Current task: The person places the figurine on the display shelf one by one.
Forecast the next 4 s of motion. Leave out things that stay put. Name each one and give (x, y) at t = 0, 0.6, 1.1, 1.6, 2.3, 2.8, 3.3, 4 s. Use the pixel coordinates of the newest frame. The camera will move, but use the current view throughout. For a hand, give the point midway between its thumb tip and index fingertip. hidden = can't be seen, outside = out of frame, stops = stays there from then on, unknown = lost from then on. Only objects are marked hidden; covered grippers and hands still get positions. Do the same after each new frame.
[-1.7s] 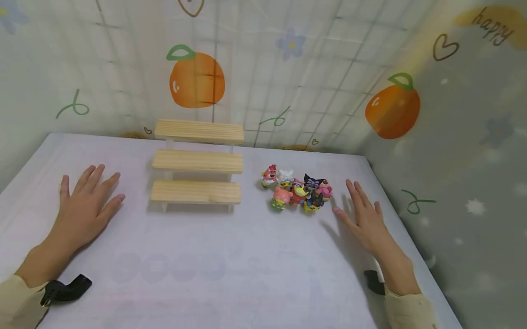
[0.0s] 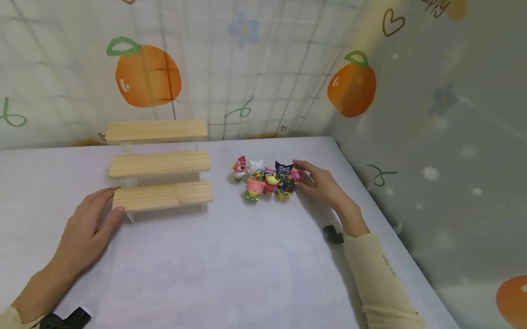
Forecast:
pink bear figurine on a tan base: (296, 174) (296, 174) (298, 174) (312, 162) (282, 151) (234, 142) (197, 131) (147, 125)
right hand: (310, 172) (310, 173) (312, 174) (326, 161) (294, 151) (251, 142) (216, 132) (168, 128)

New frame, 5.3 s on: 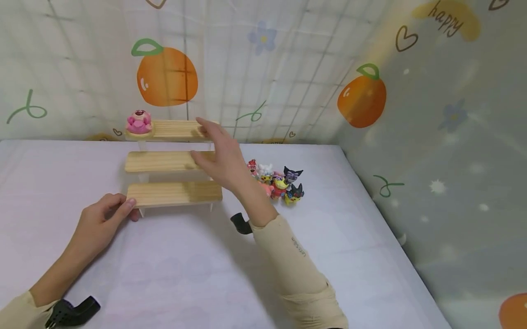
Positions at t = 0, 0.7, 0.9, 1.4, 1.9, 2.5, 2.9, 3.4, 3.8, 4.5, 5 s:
black and purple Kuromi figurine: (291, 175) (291, 175) (291, 175) (292, 175) (291, 175) (296, 172) (303, 162) (285, 148) (263, 137) (209, 118) (180, 121)
right hand: (214, 137) (322, 155) (322, 161) (309, 172) (306, 176) (311, 172) (318, 162) (302, 149) (280, 140) (230, 122) (202, 123)

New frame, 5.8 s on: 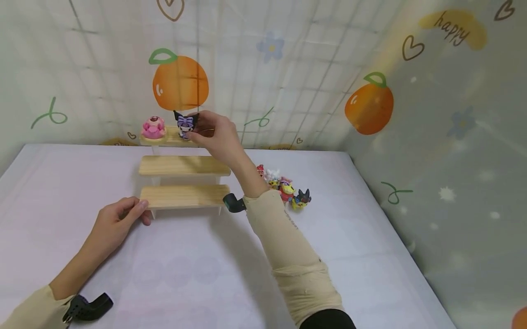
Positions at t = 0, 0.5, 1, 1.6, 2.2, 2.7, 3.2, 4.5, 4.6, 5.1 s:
yellow Pikachu figurine with dark hood: (301, 198) (301, 198) (301, 198) (301, 198) (301, 198) (313, 185) (317, 183) (269, 135) (264, 129) (231, 122)
right hand: (207, 129) (243, 132) (303, 139) (323, 167) (316, 198) (326, 190) (331, 187) (285, 138) (279, 133) (248, 128)

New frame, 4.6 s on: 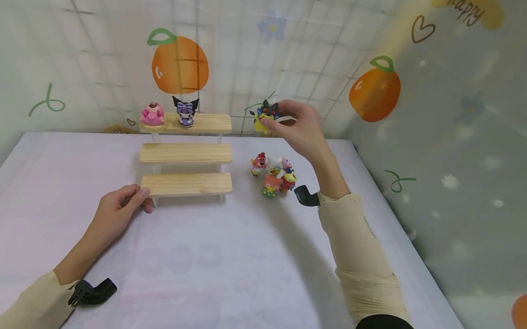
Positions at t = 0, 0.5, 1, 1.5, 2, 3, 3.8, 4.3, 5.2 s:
yellow Pikachu figurine with dark hood: (265, 117) (232, 109) (215, 113) stops
small purple figurine with pink bow: (286, 164) (286, 164) (286, 164) (286, 164) (286, 164) (287, 164) (291, 164) (297, 160) (299, 152)
right hand: (281, 121) (249, 115) (232, 119) (245, 118) (307, 131) (301, 164) (306, 165) (308, 161) (310, 154)

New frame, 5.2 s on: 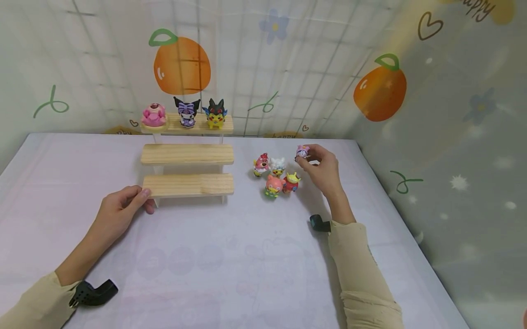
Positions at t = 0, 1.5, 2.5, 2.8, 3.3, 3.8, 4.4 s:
small purple figurine with pink bow: (302, 153) (199, 145) (155, 148) stops
right hand: (313, 154) (215, 147) (175, 150) (177, 151) (203, 156) (272, 145) (302, 151)

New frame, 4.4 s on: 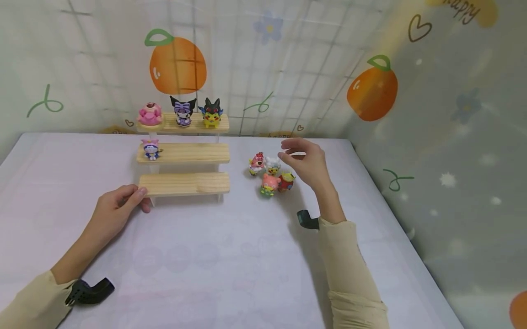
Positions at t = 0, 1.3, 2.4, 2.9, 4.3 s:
yellow figurine with white hood: (273, 165) (276, 160) (250, 144) (209, 143) (181, 140)
right hand: (297, 150) (291, 159) (266, 142) (228, 142) (200, 140)

